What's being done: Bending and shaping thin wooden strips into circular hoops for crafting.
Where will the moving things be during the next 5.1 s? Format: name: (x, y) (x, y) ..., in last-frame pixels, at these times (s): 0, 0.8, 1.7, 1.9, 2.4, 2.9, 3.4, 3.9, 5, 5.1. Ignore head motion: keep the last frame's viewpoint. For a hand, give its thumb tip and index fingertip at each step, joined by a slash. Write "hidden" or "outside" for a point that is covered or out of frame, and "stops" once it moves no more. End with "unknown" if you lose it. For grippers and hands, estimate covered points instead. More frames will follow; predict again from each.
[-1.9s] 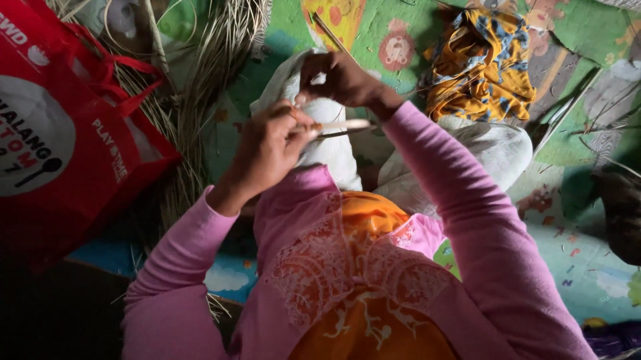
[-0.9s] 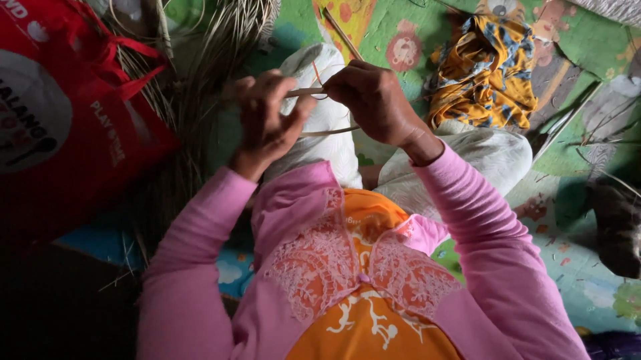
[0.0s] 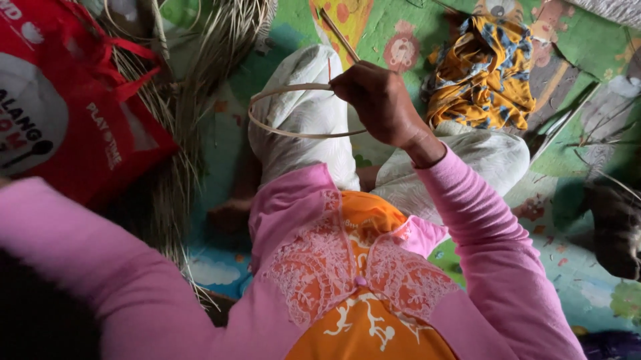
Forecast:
thin orange binding strip: (330, 72) (323, 98) (282, 110) (297, 91) (320, 107) (321, 95) (320, 145) (308, 99) (321, 138) (318, 79)
left hand: (39, 64)/(63, 69) (323, 98)/(323, 103) (236, 103)/(223, 106) (157, 93)/(120, 66) (318, 98)/(309, 96) (317, 101)/(318, 96) (325, 100)/(326, 110) (276, 78)/(269, 80) (326, 90)/(323, 101) (310, 66)/(310, 73)
right hand: (337, 86)/(335, 91) (328, 92)/(332, 99) (322, 100)/(321, 100) (326, 92)/(331, 95) (327, 92)/(331, 99) (331, 85)/(334, 96) (331, 83)/(334, 95) (325, 107)/(324, 98) (336, 78)/(337, 90) (331, 85)/(331, 91)

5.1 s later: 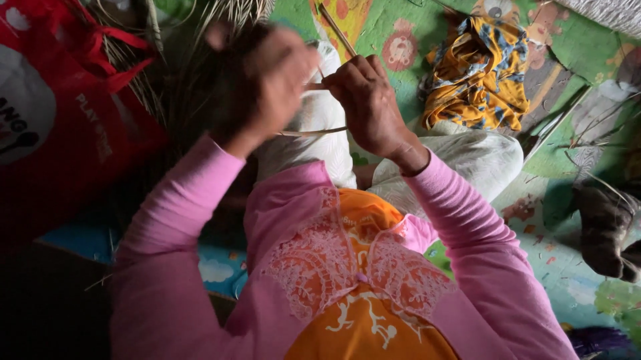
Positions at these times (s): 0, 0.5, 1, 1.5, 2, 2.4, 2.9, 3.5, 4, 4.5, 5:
thin wooden hoop: (307, 110) (307, 113) (310, 107) (308, 112) (310, 117) (310, 106) (320, 106) (319, 119) (316, 117) (309, 110) (192, 41)
thin orange binding strip: (319, 74) (266, 112) (317, 107) (314, 75) (276, 119) (313, 103) (309, 103) (224, 146) (224, 139) (297, 115) (265, 71)
left hand: (313, 60)/(311, 68) (216, 121)/(217, 122) (242, 76)/(238, 66) (311, 54)/(300, 67) (236, 140)/(226, 144) (183, 104)/(176, 95) (320, 77)/(321, 79) (308, 101)/(306, 110) (293, 106)/(293, 100) (295, 97)/(291, 102) (162, 20)/(153, 29)
right hand: (333, 80)/(332, 86) (323, 88)/(320, 90) (332, 80)/(330, 82) (327, 88)/(322, 87) (326, 91)/(320, 92) (332, 74)/(327, 79) (331, 73)/(328, 81) (317, 133)/(317, 108) (299, 111)/(293, 110) (314, 131)/(313, 141) (429, 136)/(425, 136)

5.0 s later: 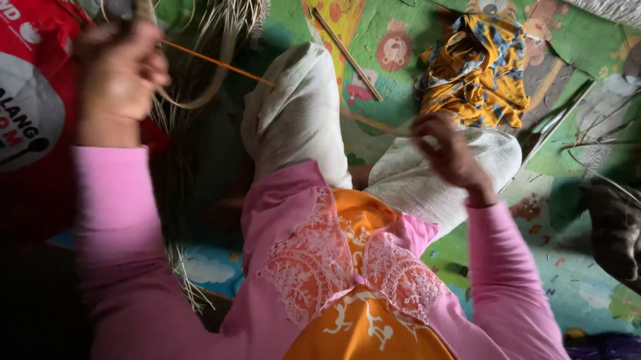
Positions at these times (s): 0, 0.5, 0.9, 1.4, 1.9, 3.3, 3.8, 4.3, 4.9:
thin wooden hoop: (185, 50) (246, 18) (290, 13) (295, 21) (350, 27) (296, 116) (316, 89) (331, 69) (334, 65)
thin orange binding strip: (255, 77) (327, 56) (326, 41) (355, 42) (411, 47) hidden (300, 35) (336, 79) (348, 109)
left hand: (156, 31)/(147, 40) (251, 15)/(248, 20) (296, 13)/(293, 18) (297, 29)/(296, 32) (339, 48)/(341, 48) (331, 88)/(322, 97) (314, 87)/(317, 83) (332, 99)/(335, 89) (340, 100)/(340, 87)
right hand: (423, 137)/(419, 137) (536, 57)/(516, 56) (371, 59)/(364, 60) outside/(502, 3) (346, 63)/(349, 40) (314, 94)/(312, 90) (491, 128)/(475, 106) (333, 74)/(339, 82) (372, 104)/(374, 107)

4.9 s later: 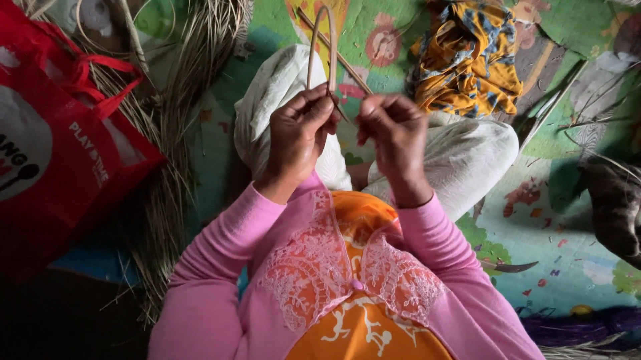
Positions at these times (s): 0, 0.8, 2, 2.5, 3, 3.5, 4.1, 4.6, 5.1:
thin wooden hoop: (322, 65) (331, 72) (335, 64) (335, 65) (335, 65) (335, 64) (338, 65) (338, 66) (349, 77)
thin orange binding strip: (340, 110) (339, 127) (333, 129) (335, 132) stops
left hand: (332, 101)/(331, 88) (331, 111)/(333, 100) (327, 114)/(340, 117) (330, 116)/(343, 113) (330, 115)/(343, 115) (332, 116)/(343, 114) (336, 120)/(347, 116) stops
right hand: (365, 103)/(367, 105) (346, 135)/(340, 143) (340, 145)/(337, 154) (342, 147)/(340, 155) stops

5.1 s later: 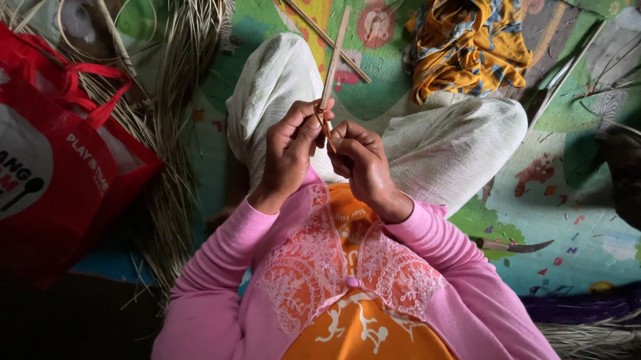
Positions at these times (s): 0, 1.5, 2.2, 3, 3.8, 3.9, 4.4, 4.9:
thin wooden hoop: (332, 65) (314, 54) (315, 54) (354, 85) (357, 80) (353, 79) (342, 84) (345, 81)
thin orange binding strip: (324, 128) (328, 130) (333, 118) (330, 124) (337, 121) (338, 120) (352, 129) (378, 95)
left hand: (318, 116)/(331, 107) (326, 115)/(332, 107) (331, 122)/(337, 115) (329, 123)/(337, 109) (334, 117)/(342, 106) (334, 114)/(343, 103) (343, 121)/(351, 112) (337, 121)/(344, 109)
right hand: (333, 142)/(333, 148) (335, 141)/(333, 147) (331, 120)/(336, 118) (370, 68)/(377, 53) (408, 85)/(409, 77) (401, 96)/(403, 90) (370, 112)/(371, 97) (414, 81)/(420, 81)

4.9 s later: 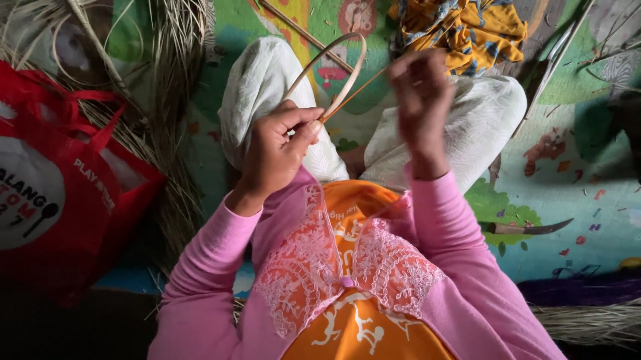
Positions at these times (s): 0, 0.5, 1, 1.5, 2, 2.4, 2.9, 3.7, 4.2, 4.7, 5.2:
thin wooden hoop: (320, 82) (324, 84) (320, 89) (355, 105) (334, 79) (260, 55) (383, 12) (387, 16) (385, 14) (379, 23) (267, 82)
thin orange binding strip: (356, 92) (336, 106) (342, 99) (352, 92) (313, 103) hidden hidden hidden hidden hidden hidden
left hand: (317, 123)/(323, 110) (318, 124)/(322, 112) (317, 123)/(318, 123) (322, 120)/(321, 126) (299, 92)/(299, 104) (221, 37)/(234, 51) outside outside/(310, 6) outside/(300, 12) outside/(292, 24) (244, 46)/(238, 63)
right hand: (392, 73)/(397, 73) (354, 86)/(361, 87) (365, 65)/(384, 76) (381, 47)/(396, 58) (345, 157)/(345, 160) (382, 69)/(411, 33) (431, 45)/(431, 77) (479, 19)/(446, 53) (486, 3)/(452, 45) outside/(453, 38) (307, 39)/(333, 59)

